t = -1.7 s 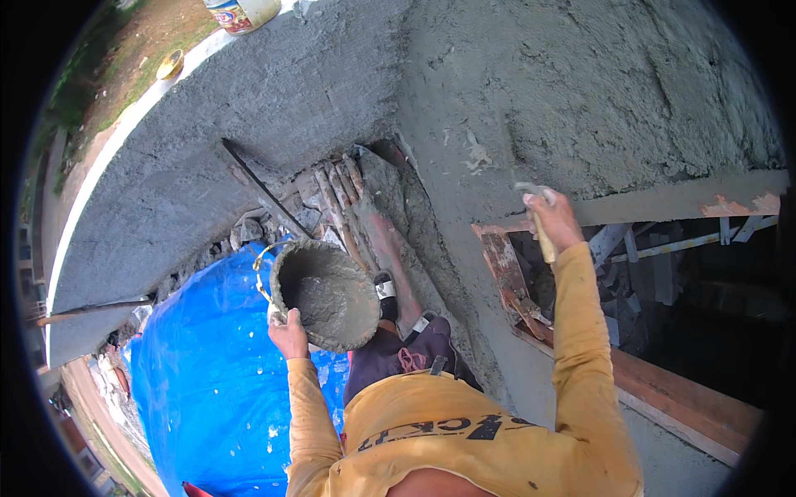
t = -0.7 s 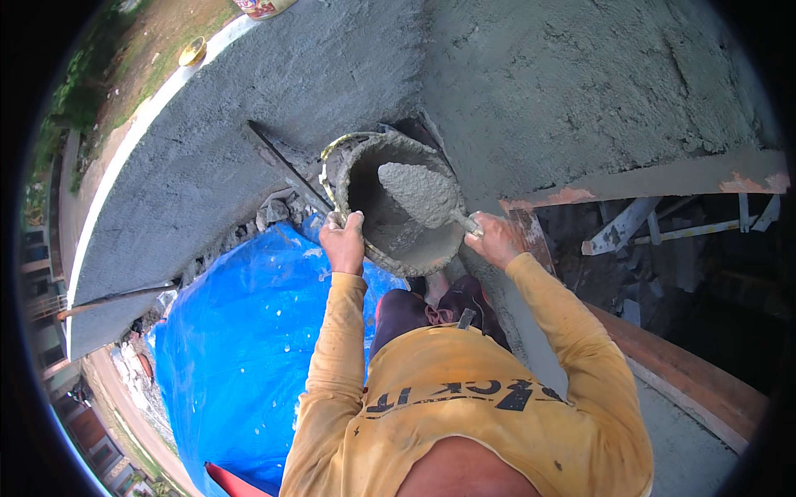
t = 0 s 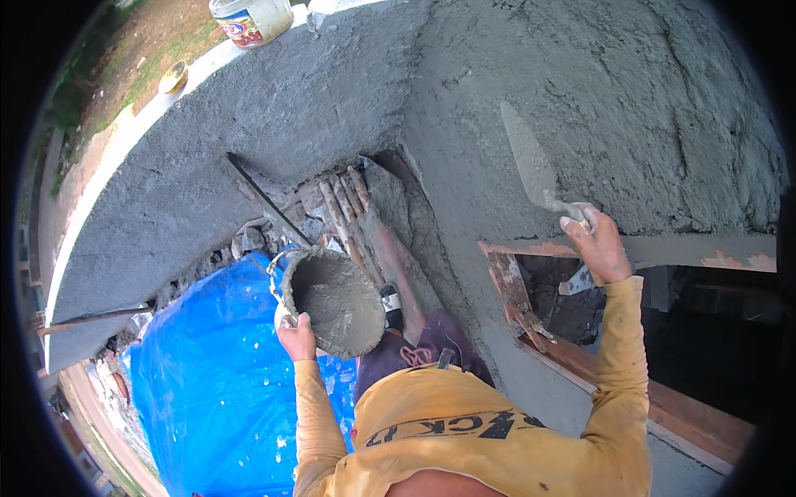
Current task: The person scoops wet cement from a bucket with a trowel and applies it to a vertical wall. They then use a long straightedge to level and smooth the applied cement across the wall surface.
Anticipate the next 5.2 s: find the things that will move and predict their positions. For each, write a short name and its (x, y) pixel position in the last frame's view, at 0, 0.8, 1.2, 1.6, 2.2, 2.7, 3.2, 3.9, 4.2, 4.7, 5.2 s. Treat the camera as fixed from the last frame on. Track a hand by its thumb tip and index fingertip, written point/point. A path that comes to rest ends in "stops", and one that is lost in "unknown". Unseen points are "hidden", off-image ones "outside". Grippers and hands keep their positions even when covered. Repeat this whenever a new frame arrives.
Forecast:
cement-caked bucket with rope handle: (332, 303) (389, 260) (340, 291) (313, 332) (375, 270) (355, 274) (321, 334) (436, 318) (473, 343) (431, 332) (365, 338)
wooden-handled trowel: (542, 184) (400, 280) (373, 262) (505, 177) (401, 276) (394, 266) (495, 212) (459, 297) (464, 328) (458, 328) (583, 265)
left hand: (302, 315)/(298, 312) (348, 259)/(343, 253) (308, 307)/(304, 307) (288, 353)/(286, 357) (352, 271)/(344, 276) (317, 293)/(311, 292) (295, 358)/(292, 361) (409, 318)/(395, 315) (461, 340)/(442, 335) (392, 337)/(386, 329) (333, 354)/(324, 346)
right hand: (566, 220)/(567, 207) (433, 307)/(438, 291) (411, 287)/(414, 267) (511, 191)/(512, 192) (421, 291)/(422, 279) (426, 292)/(431, 277) (502, 226)/(506, 221) (487, 310)/(484, 300) (486, 340)/(482, 322) (488, 355)/(493, 339) (592, 283)/(587, 278)

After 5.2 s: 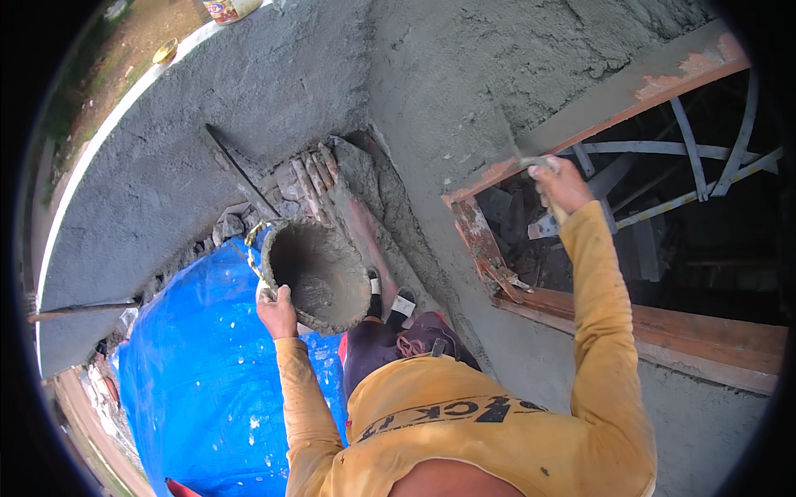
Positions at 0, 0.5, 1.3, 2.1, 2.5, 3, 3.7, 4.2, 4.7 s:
cement-caked bucket with rope handle: (316, 276) (358, 255) (396, 225) (304, 296) (352, 248) (404, 228) (334, 236) (297, 274) (360, 228)
wooden-handled trowel: (520, 157) (396, 203) (394, 250) (583, 90) (400, 189) (429, 218) (378, 199) (553, 42) (395, 197)
left hand: (282, 292)/(276, 286) (324, 239)/(315, 234) (348, 215)/(344, 210) (279, 299)/(275, 309) (321, 231)/(310, 221) (399, 202)/(377, 200) (295, 238)/(289, 233) (262, 280)/(259, 286) (336, 204)/(322, 209)
right hand: (533, 170)/(531, 173) (426, 222)/(421, 204) (420, 274)/(423, 255) (561, 124)/(556, 124) (448, 215)/(438, 195) (454, 235)/(451, 222) (445, 226)/(438, 193) (555, 66)/(548, 61) (422, 217)/(416, 199)

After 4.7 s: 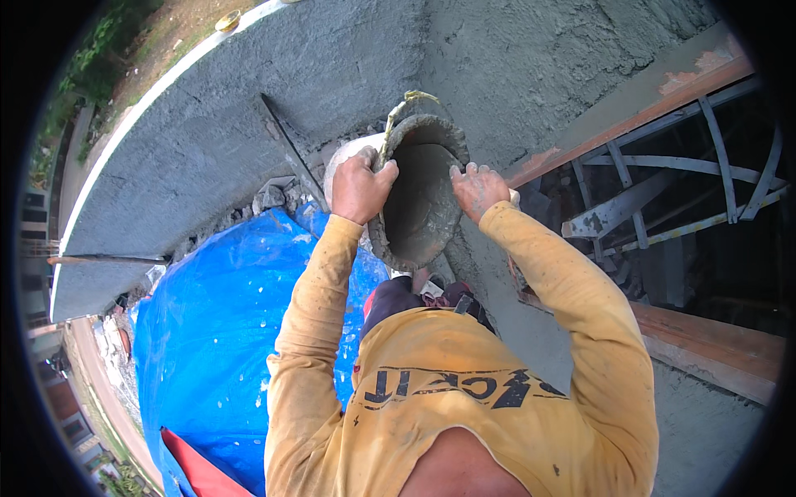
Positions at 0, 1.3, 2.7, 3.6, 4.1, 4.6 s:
cement-caked bucket with rope handle: (408, 190) (379, 217) (462, 201) (477, 199) (425, 193) (368, 224)
wooden-handled trowel: (442, 171) (438, 178) (459, 240) (452, 229) (470, 195) (657, 113)
left hand: (389, 164)/(375, 169) (340, 214)/(337, 213) (422, 178)/(422, 169) (458, 177)/(448, 174) (382, 186)/(379, 187) (335, 224)/(329, 217)
right hand: (465, 193)/(461, 177) (522, 200)/(505, 173) (478, 255)/(478, 249) (473, 243)/(480, 236) (503, 238)/(511, 223) (667, 146)/(658, 143)

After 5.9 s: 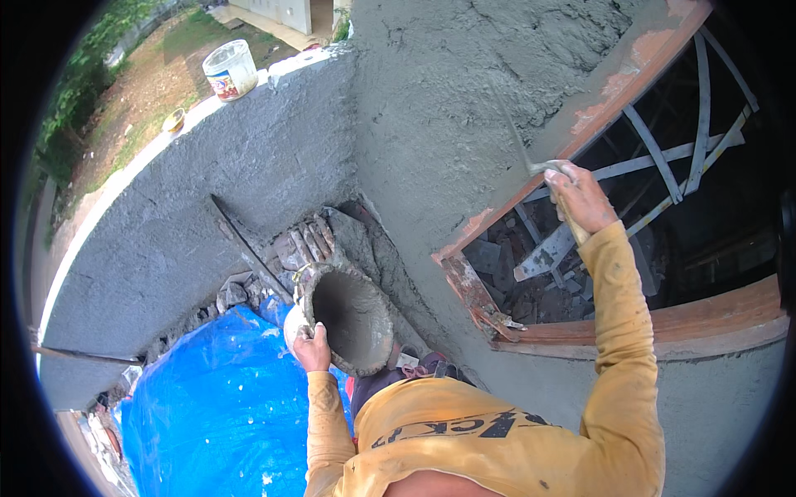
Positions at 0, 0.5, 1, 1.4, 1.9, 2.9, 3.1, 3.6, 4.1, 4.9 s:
cement-caked bucket with rope handle: (342, 319) (352, 304) (374, 287) (379, 292) (394, 283) (283, 324) (276, 314) (293, 231) (322, 217) (344, 237)
wooden-handled trowel: (527, 162) (375, 296) (383, 274) (402, 264) (391, 311) (314, 213) (415, 144) (325, 228) (312, 230) (371, 260)
left hand: (318, 323)/(314, 324) (309, 311)/(306, 305) (334, 282)/(330, 282) (369, 273)/(352, 282) (353, 279)/(352, 282) (256, 340)/(251, 338) (252, 326)/(248, 326) (254, 242)/(252, 240) (273, 211)/(271, 211) (318, 230)/(310, 240)
right hand: (545, 183)/(535, 183) (393, 316)/(396, 302) (404, 310)/(403, 299) (422, 284)/(424, 276) (419, 339)/(418, 318) (342, 214)/(339, 217) (418, 157)/(423, 159) (336, 250)/(343, 247) (343, 257)/(336, 245) (394, 265)/(403, 263)

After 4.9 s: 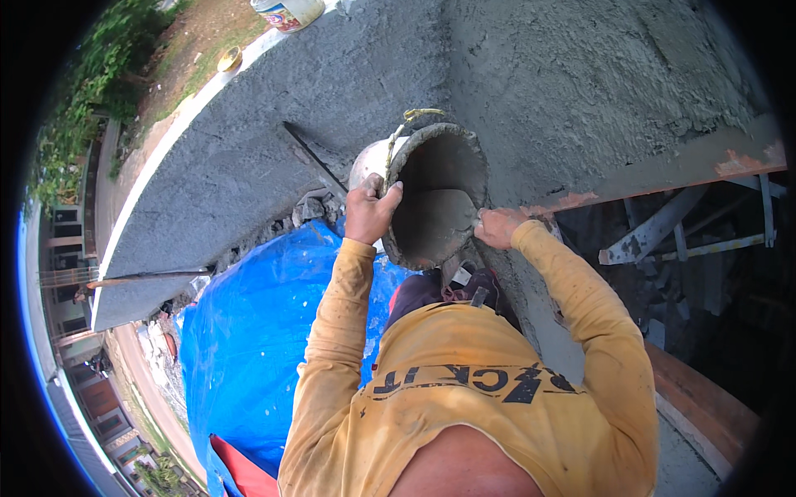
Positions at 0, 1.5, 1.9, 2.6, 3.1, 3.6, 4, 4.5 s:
cement-caked bucket with rope handle: (425, 195) (350, 250) (360, 220) (422, 181) (462, 211) (459, 199) (485, 239) (506, 338)
wooden-handled trowel: (454, 217) (388, 127) (479, 91) (484, 194) (520, 241) (511, 232) (536, 286) (558, 412)
left hand: (395, 186)/(386, 194) (305, 226)/(301, 224) (313, 190)/(311, 194) (385, 152)/(383, 149) (446, 193)/(434, 193) (482, 197)/(475, 197) (515, 249)/(505, 248) (537, 378)/(531, 369)
right hand: (478, 228)/(488, 225) (421, 123)/(422, 130) (499, 114)/(509, 117) (489, 224)/(502, 220) (514, 269)/(525, 259) (498, 278)/(508, 272) (511, 300)/(515, 300) (548, 416)/(544, 406)

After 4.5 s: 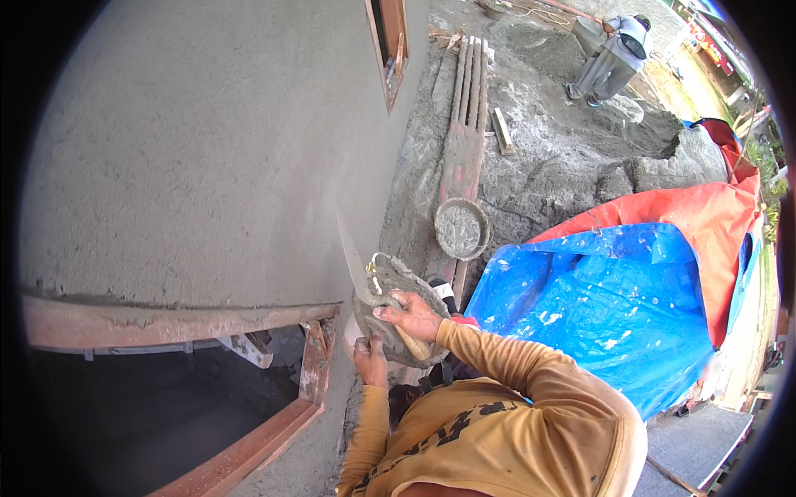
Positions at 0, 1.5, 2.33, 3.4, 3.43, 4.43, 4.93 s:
cement-caked bucket with rope handle: (400, 311) (447, 174) stops
wooden-handled trowel: (367, 288) (484, 236) (452, 228) hidden hidden hidden hidden
left hand: (376, 334)/(378, 342) (355, 336)/(354, 340) (421, 420)/(428, 425) outside outside outside outside
right hand: (377, 313)/(382, 298) (484, 248)/(488, 250) (419, 219)/(430, 225) (336, 381)/(332, 364) (337, 379)/(334, 360) (358, 439)/(358, 420) (367, 414)/(372, 394)

